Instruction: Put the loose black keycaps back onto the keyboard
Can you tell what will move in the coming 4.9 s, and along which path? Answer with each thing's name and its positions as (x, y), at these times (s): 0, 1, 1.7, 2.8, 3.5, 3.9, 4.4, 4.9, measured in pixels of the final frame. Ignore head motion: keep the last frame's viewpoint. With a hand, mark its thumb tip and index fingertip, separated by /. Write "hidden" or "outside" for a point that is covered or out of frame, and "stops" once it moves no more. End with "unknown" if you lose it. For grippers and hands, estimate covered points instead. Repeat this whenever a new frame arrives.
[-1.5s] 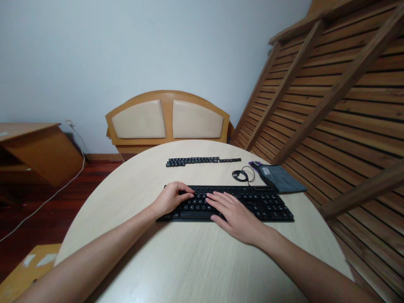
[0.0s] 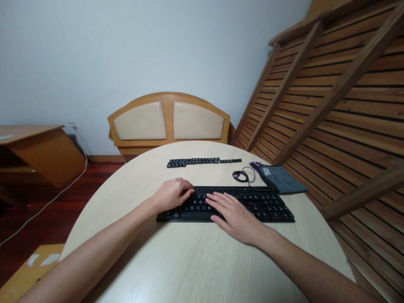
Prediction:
black keycap: (184, 165) (185, 169) (187, 184) (189, 195) stops
left hand: (193, 190)/(195, 192) (185, 173)/(186, 174) (186, 185)/(189, 184) (187, 197)/(191, 196) (187, 197)/(190, 197) (187, 196)/(191, 199) (187, 198)/(190, 204) (188, 197)/(190, 204)

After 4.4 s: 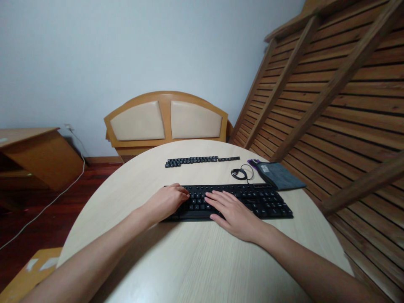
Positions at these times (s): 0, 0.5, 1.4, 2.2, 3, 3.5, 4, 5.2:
black keycap: (179, 165) (179, 165) (179, 165) (179, 165) (180, 165) (180, 166) (177, 176) (181, 194)
left hand: (186, 197)/(189, 203) (187, 197)/(189, 203) (187, 197)/(188, 200) (176, 169)/(181, 165) (177, 169)/(183, 165) (178, 168)/(183, 167) (177, 177)/(179, 177) (181, 197)/(184, 195)

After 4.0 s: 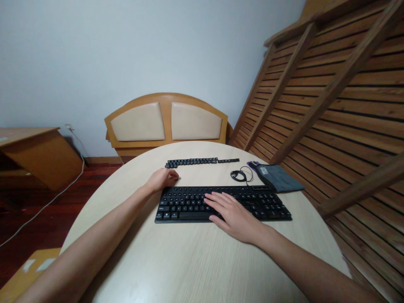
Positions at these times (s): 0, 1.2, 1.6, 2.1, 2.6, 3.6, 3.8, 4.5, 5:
black keycap: (177, 178) (181, 195) (182, 195) (182, 196) (182, 197) (182, 198) (181, 198) hidden hidden
left hand: (176, 178)/(178, 179) (181, 198)/(183, 196) (182, 199)/(184, 197) (182, 197)/(183, 200) (182, 199)/(180, 200) (183, 197)/(182, 199) (182, 198)/(180, 200) (175, 172)/(176, 169) (174, 171)/(179, 165)

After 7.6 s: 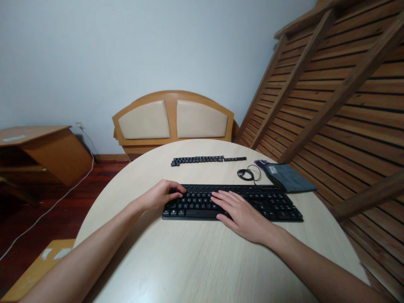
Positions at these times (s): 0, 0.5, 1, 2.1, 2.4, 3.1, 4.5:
black keycap: (178, 163) (178, 163) (178, 163) (178, 163) (178, 163) (178, 163) (179, 174)
left hand: (183, 195)/(186, 194) (182, 194)/(186, 194) (181, 196)/(185, 193) (185, 193)/(184, 191) (186, 195)/(181, 194) (187, 194)/(180, 193) (180, 174)/(181, 174)

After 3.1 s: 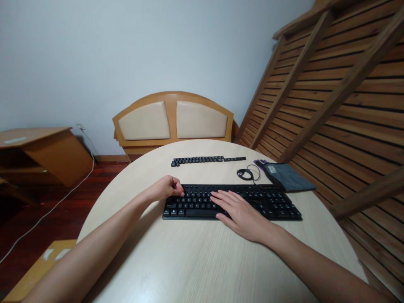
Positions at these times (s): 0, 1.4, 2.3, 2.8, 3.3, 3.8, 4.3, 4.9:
black keycap: (178, 164) (179, 174) (177, 194) (178, 193) (178, 194) (178, 195) hidden hidden
left hand: (186, 194)/(179, 193) (180, 175)/(181, 174) (178, 195)/(179, 196) (179, 193)/(179, 196) (179, 194)/(178, 196) (178, 194)/(178, 196) (177, 174)/(176, 173) (173, 168)/(173, 165)

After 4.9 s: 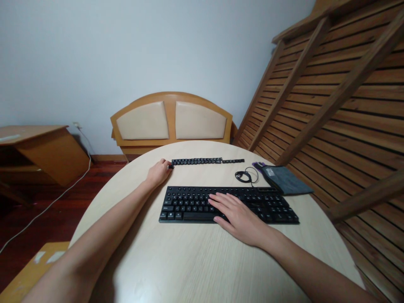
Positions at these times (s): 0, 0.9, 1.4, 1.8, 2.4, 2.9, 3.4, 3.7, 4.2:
wide black keycap: (171, 167) (166, 186) (167, 193) (167, 195) stops
left hand: (171, 169)/(171, 166) (166, 187)/(170, 185) (168, 195)/(168, 196) (170, 196)/(169, 198) (168, 197)/(171, 198) (172, 195)/(168, 199) stops

